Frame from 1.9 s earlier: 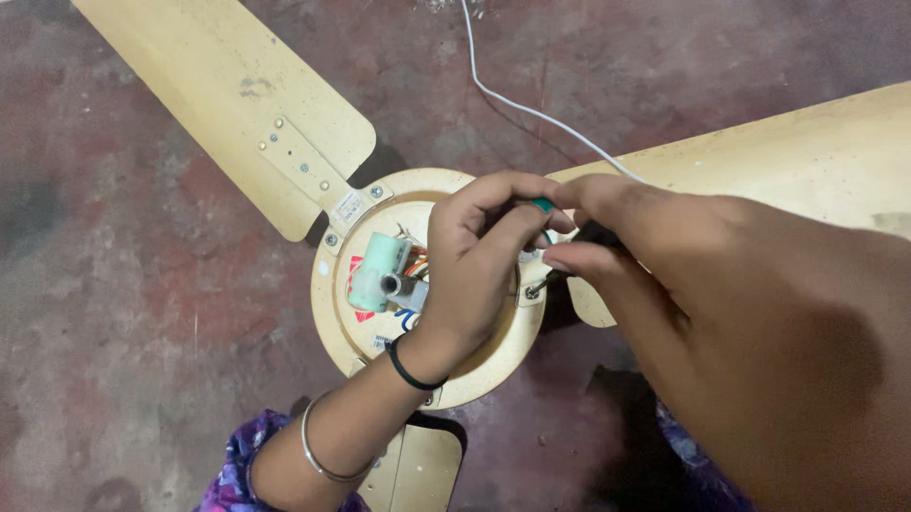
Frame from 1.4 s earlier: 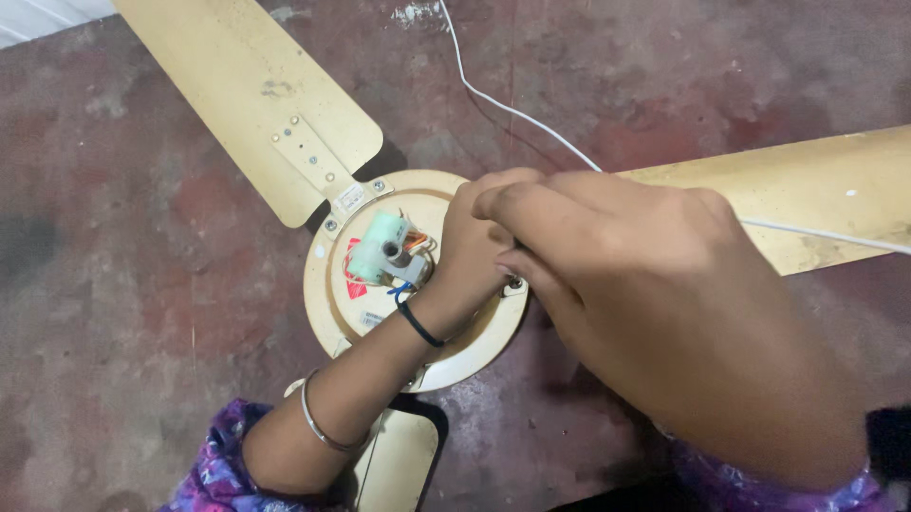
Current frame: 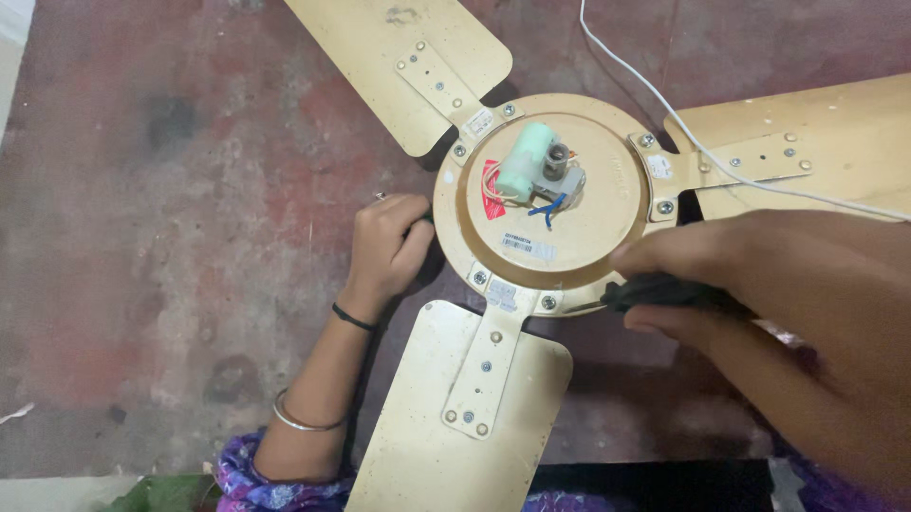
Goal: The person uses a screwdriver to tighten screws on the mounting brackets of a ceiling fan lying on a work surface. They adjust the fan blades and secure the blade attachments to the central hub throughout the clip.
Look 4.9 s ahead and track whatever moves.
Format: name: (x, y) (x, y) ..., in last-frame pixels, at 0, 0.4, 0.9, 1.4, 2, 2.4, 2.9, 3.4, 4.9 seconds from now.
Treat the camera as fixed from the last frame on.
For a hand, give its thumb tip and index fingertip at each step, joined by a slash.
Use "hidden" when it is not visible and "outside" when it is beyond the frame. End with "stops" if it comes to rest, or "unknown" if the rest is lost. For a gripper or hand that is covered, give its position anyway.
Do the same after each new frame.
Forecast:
black-handled screwdriver: (648, 293) (572, 272) (575, 277) (542, 273) (548, 272) (578, 256) (588, 217) hidden (576, 262)
left hand: (424, 223)/(421, 220) (417, 224)/(417, 225) (420, 224)/(420, 227) (420, 223)/(420, 226) (421, 221)/(420, 225) (468, 241)/(459, 227) (525, 288)/(521, 279) (535, 309)/(540, 287) (536, 294)/(535, 278)
right hand: (658, 321)/(638, 250) (575, 292)/(559, 238) (587, 296)/(554, 253) (551, 293)/(504, 249) (523, 302)/(532, 245) (511, 275)/(624, 263) (597, 320)/(538, 184) (565, 323)/(604, 301) (593, 301)/(606, 245)

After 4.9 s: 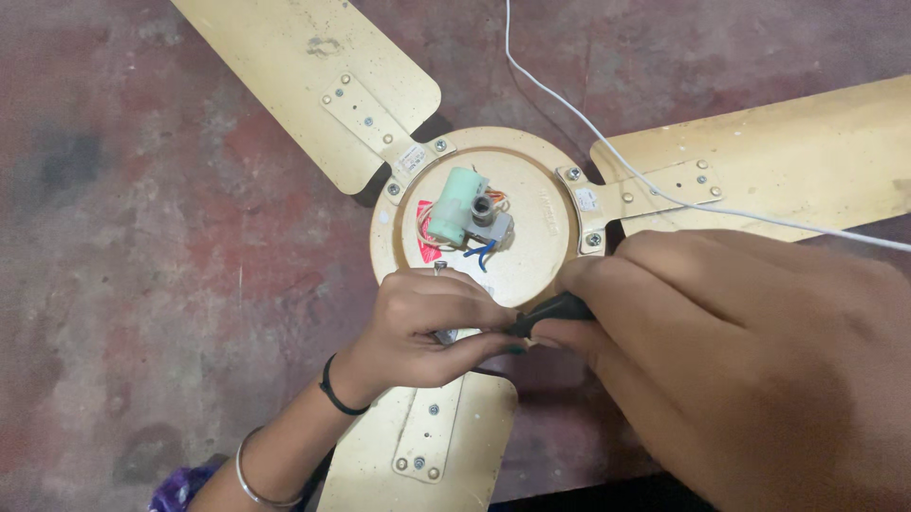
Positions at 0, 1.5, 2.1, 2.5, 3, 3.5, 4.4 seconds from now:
black-handled screwdriver: (548, 313) (475, 249) (489, 271) (499, 288) (513, 310) (520, 326) hidden
left hand: (503, 339)/(502, 323) (484, 323)/(487, 316) (489, 343)/(495, 337) (489, 340)/(484, 335) (483, 333)/(494, 321) (494, 335)/(503, 327) (299, 207)/(352, 241)
right hand: (568, 353)/(576, 295) (480, 270)/(536, 278) (541, 340)/(479, 309) (519, 347)/(491, 298) (501, 328)/(534, 278) (592, 318)/(504, 290) (472, 311)/(417, 271)

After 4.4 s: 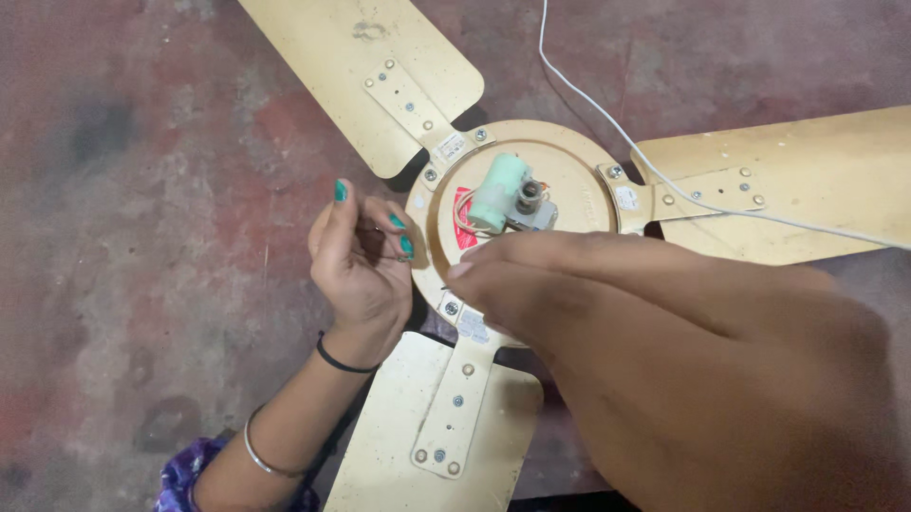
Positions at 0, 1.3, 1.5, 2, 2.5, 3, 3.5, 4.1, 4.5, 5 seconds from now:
black-handled screwdriver: hidden (490, 255) (481, 249) (471, 267) (456, 234) (436, 249) (456, 252) (458, 262) (459, 268) (460, 274)
left hand: (332, 190)/(383, 228) (448, 287)/(464, 277) (460, 306)/(465, 279) (471, 305)/(467, 289) (462, 315)/(448, 286) (467, 302)/(469, 292) (455, 310)/(451, 288) (462, 301)/(446, 294) (457, 301)/(454, 281) (462, 313)/(453, 281)
right hand: (528, 312)/(473, 266) (437, 261)/(543, 260) (453, 206)/(557, 246) (504, 269)/(464, 231) (437, 221)/(472, 189) (486, 266)/(401, 198) (477, 314)/(434, 268) (446, 298)/(434, 246) (472, 273)/(455, 186) (492, 309)/(481, 239)

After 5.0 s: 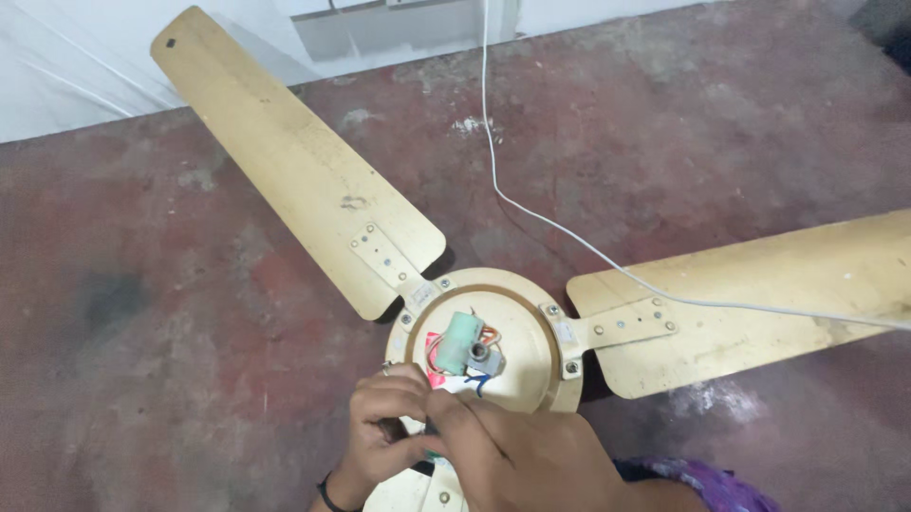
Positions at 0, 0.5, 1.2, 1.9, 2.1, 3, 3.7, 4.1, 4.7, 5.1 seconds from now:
black-handled screwdriver: (431, 425) (507, 311) (482, 233) (467, 237) (461, 240) (448, 248) (463, 232) (448, 263) (435, 274) (422, 274)
left hand: (440, 446)/(432, 414) (428, 373)/(426, 362) (461, 276)/(458, 262) (453, 281)/(451, 270) (452, 282)/(449, 268) (451, 280)/(446, 272) (440, 274)/(440, 260) (394, 299)/(400, 304) (416, 316)/(415, 308) (417, 319)/(417, 307)
right hand: (460, 451)/(444, 395) (542, 332)/(546, 276) (479, 231)/(466, 195) (464, 241)/(454, 205) (458, 251)/(449, 220) (452, 242)/(413, 224) (452, 215)/(462, 186) (454, 253)/(434, 226) (439, 268)/(415, 242) (420, 286)/(410, 258)

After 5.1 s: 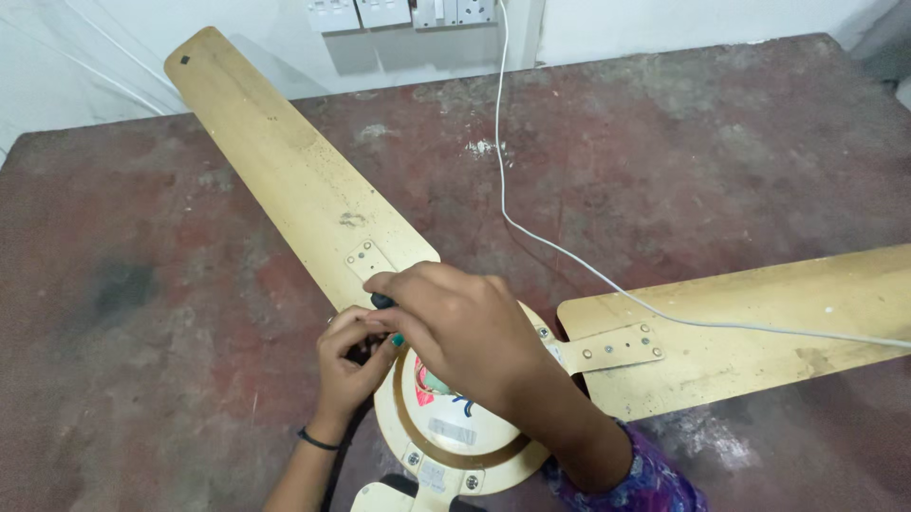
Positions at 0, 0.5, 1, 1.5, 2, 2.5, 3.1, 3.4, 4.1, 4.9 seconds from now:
black-handled screwdriver: (384, 306) (384, 310) (404, 307) (398, 311) (407, 305) (406, 309) (403, 310) stops
right hand: (381, 318)/(375, 288) (379, 324)/(373, 292) (407, 304)/(383, 264) (405, 308)/(383, 269) (420, 299)/(391, 260) (419, 309)/(394, 273) (410, 307)/(385, 272) (415, 303)/(383, 269) (409, 310)/(374, 276) (398, 307)/(392, 281)

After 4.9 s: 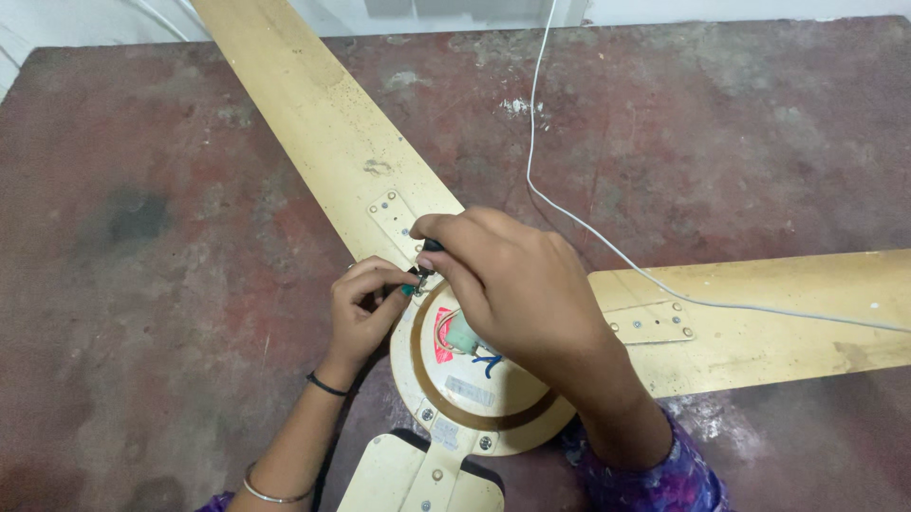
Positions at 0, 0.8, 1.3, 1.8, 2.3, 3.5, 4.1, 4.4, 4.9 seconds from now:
black-handled screwdriver: (428, 259) (459, 249) (663, 345) (638, 330) (637, 330) hidden hidden hidden (637, 320)
left hand: (403, 295)/(413, 281) (403, 298)/(416, 281) (401, 295)/(414, 278) (402, 293)/(417, 277) (570, 390)/(573, 318) (583, 397)/(582, 336) (580, 398)/(581, 349) (577, 395)/(570, 363) (585, 394)/(585, 340)
right hand: (430, 258)/(424, 230) (461, 235)/(462, 208) (720, 358)/(695, 319) (668, 346)/(650, 300) (670, 334)/(637, 293) (639, 353)/(607, 295) (638, 383)/(578, 336) (636, 402)/(583, 350) (655, 309)/(640, 263)

